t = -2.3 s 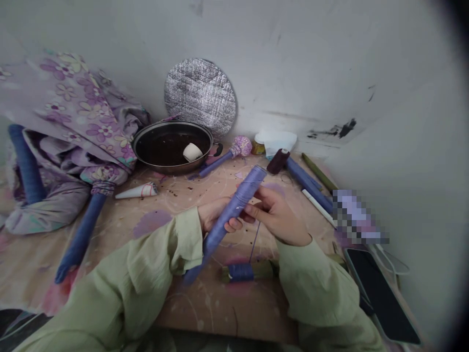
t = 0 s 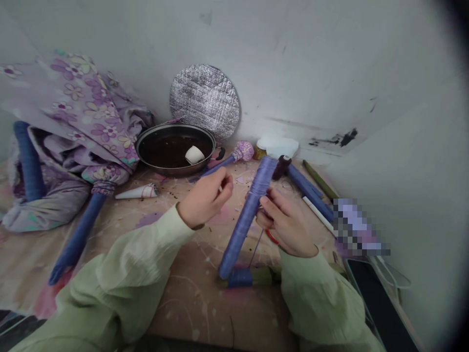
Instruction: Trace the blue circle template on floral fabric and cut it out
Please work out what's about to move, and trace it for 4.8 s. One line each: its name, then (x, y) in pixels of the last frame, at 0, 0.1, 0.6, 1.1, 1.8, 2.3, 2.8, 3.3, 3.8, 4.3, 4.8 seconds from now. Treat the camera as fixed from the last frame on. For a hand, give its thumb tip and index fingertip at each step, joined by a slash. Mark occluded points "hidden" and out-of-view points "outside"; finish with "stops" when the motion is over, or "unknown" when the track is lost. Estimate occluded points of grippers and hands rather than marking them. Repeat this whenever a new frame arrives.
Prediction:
blue thread-wrapped tube: (248, 216) (248, 216) (246, 217) (244, 218) (246, 213) (240, 200) (237, 197) (238, 195) (240, 194) (240, 196) (241, 202)
left hand: (232, 185)/(232, 190) (219, 172)/(217, 178) (248, 200)/(250, 193) (244, 192)/(241, 195) (256, 217)/(253, 192) (245, 203)/(250, 190) (241, 199)/(251, 183) (242, 201)/(251, 191) (251, 204)/(253, 195) (250, 205)/(249, 204) (246, 195)/(242, 197)
right hand: (261, 197)/(255, 193) (261, 197)/(256, 192) (258, 197)/(253, 193) (255, 199)/(251, 196) (259, 193)/(257, 189) (256, 195)/(258, 197) (255, 196)/(255, 190) (257, 196)/(250, 197) (256, 198)/(252, 203) (258, 200)/(251, 205) (263, 198)/(258, 202)

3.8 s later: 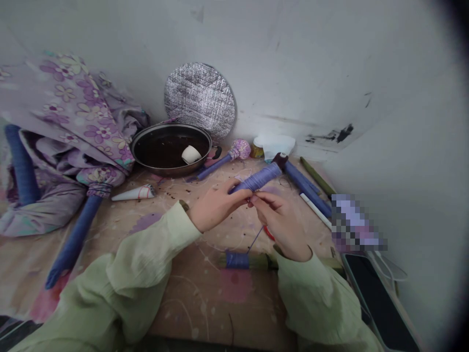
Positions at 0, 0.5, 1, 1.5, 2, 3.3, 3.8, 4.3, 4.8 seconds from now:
blue thread-wrapped tube: (236, 193) (236, 195) (237, 201) (232, 211) (236, 212) (230, 202) (236, 207) (235, 205) (232, 203)
left hand: (247, 202)/(249, 193) (245, 203)/(246, 203) (241, 193)/(237, 195) (241, 188)/(240, 195) (240, 188)/(252, 208) (243, 191)/(250, 184) (249, 203)/(253, 189) (253, 205)/(247, 201) (249, 203)/(241, 202)
right hand: (252, 196)/(248, 201) (253, 198)/(247, 203) (258, 196)/(254, 201) (263, 195)/(260, 200) (264, 197)/(256, 189) (265, 193)/(267, 186) (260, 195)/(260, 194) (254, 201)/(257, 201) (263, 201)/(257, 203)

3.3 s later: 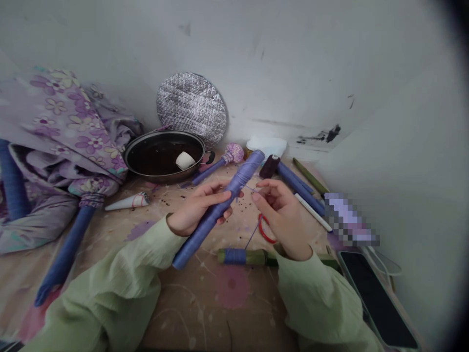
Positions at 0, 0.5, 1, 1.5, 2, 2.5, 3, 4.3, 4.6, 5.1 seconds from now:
blue thread-wrapped tube: (221, 206) (228, 211) (227, 209) (224, 207) (218, 223) (216, 226) (228, 209) (215, 222) stops
left hand: (233, 195)/(240, 188) (240, 206)/(244, 192) (244, 208)/(239, 204) (240, 206)/(233, 206) (239, 200)/(239, 205) (237, 227)/(241, 219) (249, 217)/(238, 190) (236, 204)/(235, 202) (234, 200)/(240, 194) (233, 197)/(246, 200)
right hand: (254, 196)/(257, 189) (250, 198)/(250, 197) (244, 204)/(248, 204) (253, 203)/(248, 206) (247, 202)/(243, 206) (244, 205)/(240, 205) (247, 198)/(241, 199) (254, 198)/(253, 201) stops

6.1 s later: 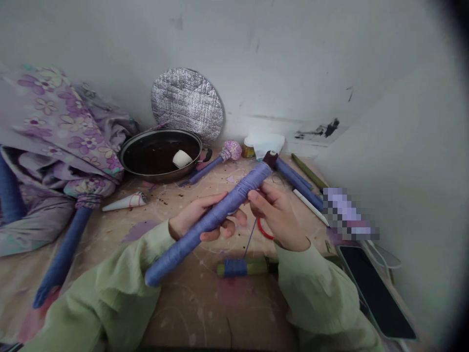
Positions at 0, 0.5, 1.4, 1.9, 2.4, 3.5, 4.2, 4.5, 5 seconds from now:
blue thread-wrapped tube: (213, 220) (225, 200) (222, 207) (220, 207) (217, 211) (218, 211) (215, 211) (221, 208) (219, 211)
left hand: (230, 194)/(245, 217) (235, 206)/(236, 187) (239, 211)/(238, 187) (230, 194)/(236, 183) (236, 204)/(238, 186) (230, 196)/(240, 181) (234, 204)/(240, 186) (231, 198)/(240, 185) (236, 205)/(242, 186)
right hand: (251, 192)/(247, 196) (256, 184)/(255, 187) (254, 189)/(256, 195) (252, 188)/(253, 192) (250, 189)/(251, 194) (251, 190)/(252, 195) (251, 189)/(252, 193) (253, 189)/(252, 194) (249, 190)/(250, 196)

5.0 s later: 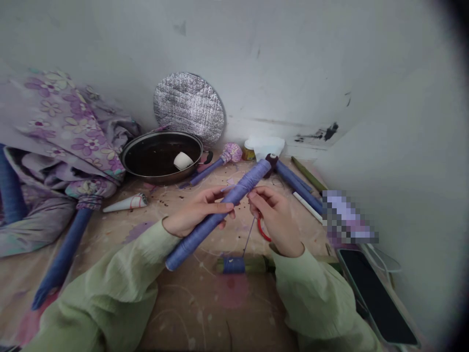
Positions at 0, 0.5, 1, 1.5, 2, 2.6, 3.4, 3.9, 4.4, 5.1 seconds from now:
blue thread-wrapped tube: (220, 213) (221, 211) (223, 210) (216, 216) (222, 209) (217, 215) (217, 216) (222, 212) (215, 216) (210, 217)
left hand: (236, 207)/(242, 188) (235, 205)/(240, 197) (233, 201)/(237, 186) (236, 207)/(237, 189) (231, 200)/(240, 188) (235, 208)/(238, 191) (233, 206)/(238, 200) (230, 199)/(239, 182) (232, 206)/(237, 184) (228, 196)/(239, 192)

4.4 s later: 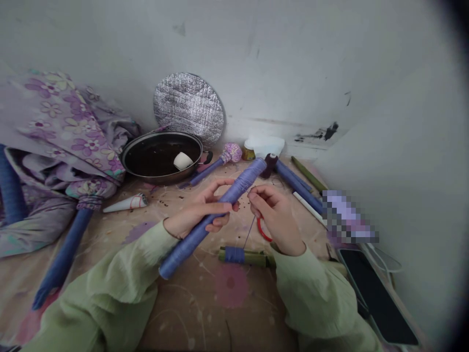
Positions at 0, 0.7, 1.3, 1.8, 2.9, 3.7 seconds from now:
blue thread-wrapped tube: (215, 216) (210, 217) (213, 219) (219, 215) (210, 219) (204, 217)
left hand: (231, 206)/(236, 184) (228, 196)/(239, 192) (234, 207)/(238, 188) (233, 202)/(240, 193) (235, 200)/(222, 216) (230, 198)/(220, 213)
right hand: (249, 193)/(250, 198) (249, 192)/(250, 198) (249, 192)/(250, 199) (253, 193)/(254, 199) (337, 199)/(337, 187) (292, 223)/(285, 210)

